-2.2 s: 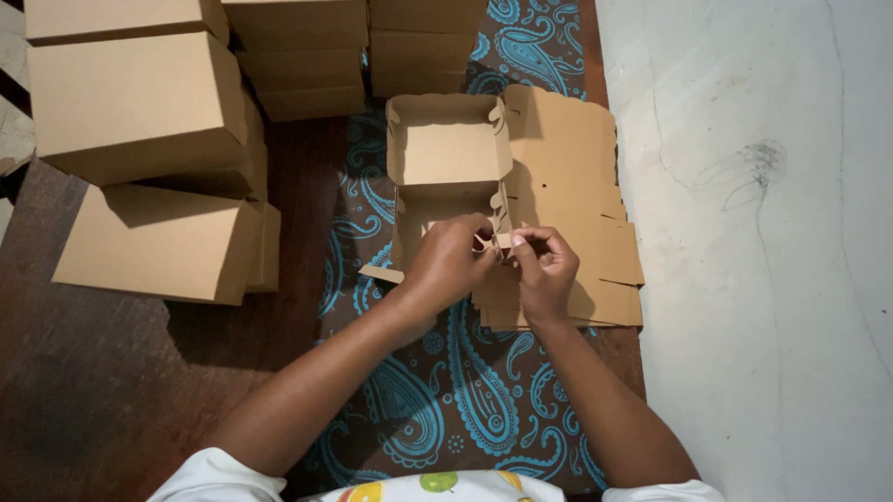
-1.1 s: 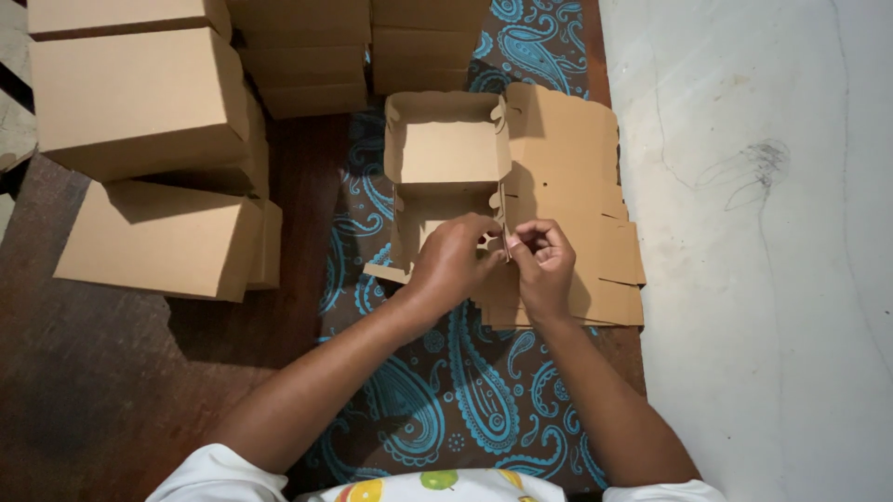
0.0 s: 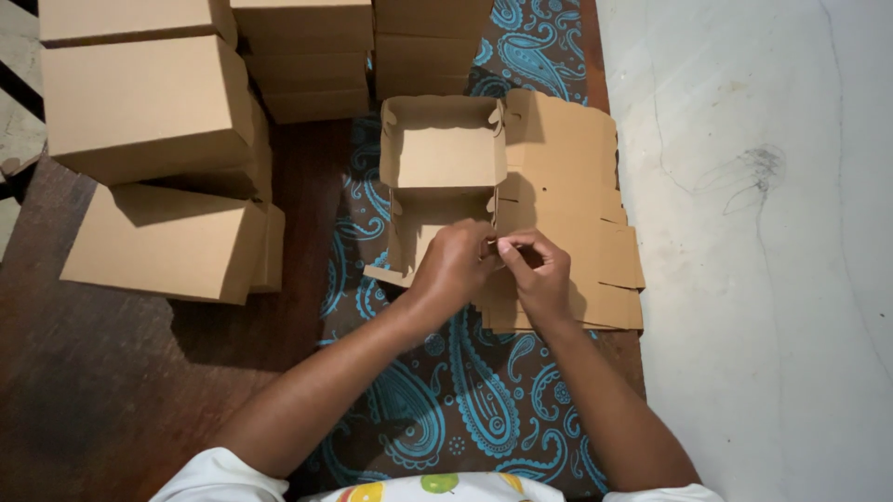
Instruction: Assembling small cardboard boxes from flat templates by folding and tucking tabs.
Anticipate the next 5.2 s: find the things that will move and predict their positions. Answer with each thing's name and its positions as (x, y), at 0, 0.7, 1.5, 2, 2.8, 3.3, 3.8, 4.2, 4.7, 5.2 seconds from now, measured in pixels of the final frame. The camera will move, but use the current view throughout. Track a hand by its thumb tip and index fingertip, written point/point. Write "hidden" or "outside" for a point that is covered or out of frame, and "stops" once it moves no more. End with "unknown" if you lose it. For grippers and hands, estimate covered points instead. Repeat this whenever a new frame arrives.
left hand: (492, 265)/(493, 253) (509, 251)/(503, 237) (505, 235)/(494, 224) (505, 278)/(496, 245) (395, 256)/(385, 257) (402, 250)/(397, 247) (408, 247)/(396, 228) (413, 255)/(401, 239) (419, 258)/(407, 245) (405, 256)/(401, 247)
right hand: (498, 244)/(499, 243) (501, 246)/(502, 226) (502, 252)/(497, 232) (490, 248)/(500, 235) (401, 288)/(404, 294) (416, 273)/(422, 254) (422, 262)/(413, 239) (422, 268)/(409, 242) (424, 262)/(424, 237) (427, 267)/(422, 242)

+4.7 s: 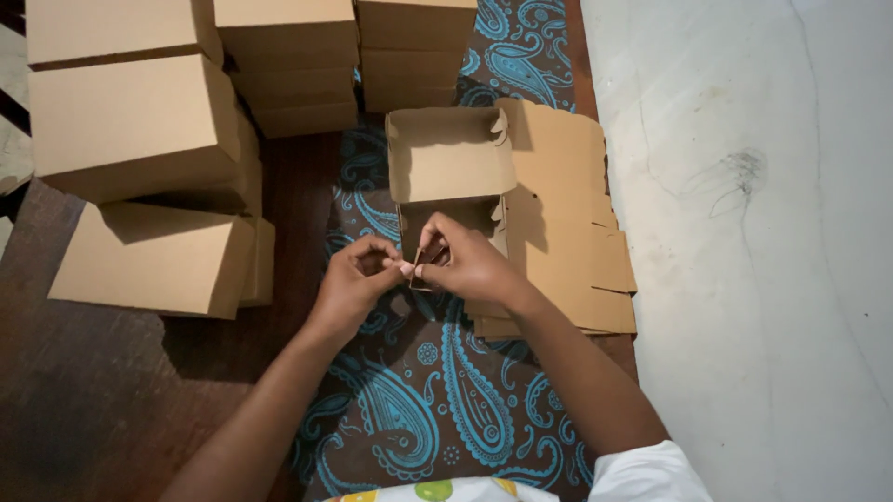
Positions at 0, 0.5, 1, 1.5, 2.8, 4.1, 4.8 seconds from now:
small brown cardboard box with scalloped lid: (449, 202) (445, 202) (448, 201) (449, 204) (439, 209) (445, 230) (445, 234)
left hand: (411, 267)/(400, 254) (398, 265)/(394, 256) (410, 270)/(404, 268) (400, 270)/(395, 277) (391, 244)/(385, 237) (402, 266)/(392, 238) (401, 274)/(388, 205)
right hand: (416, 271)/(416, 246) (419, 276)/(413, 251) (412, 281)/(413, 267) (412, 272)/(406, 267) (498, 218)/(492, 157) (512, 238)/(490, 212) (515, 249)/(486, 227)

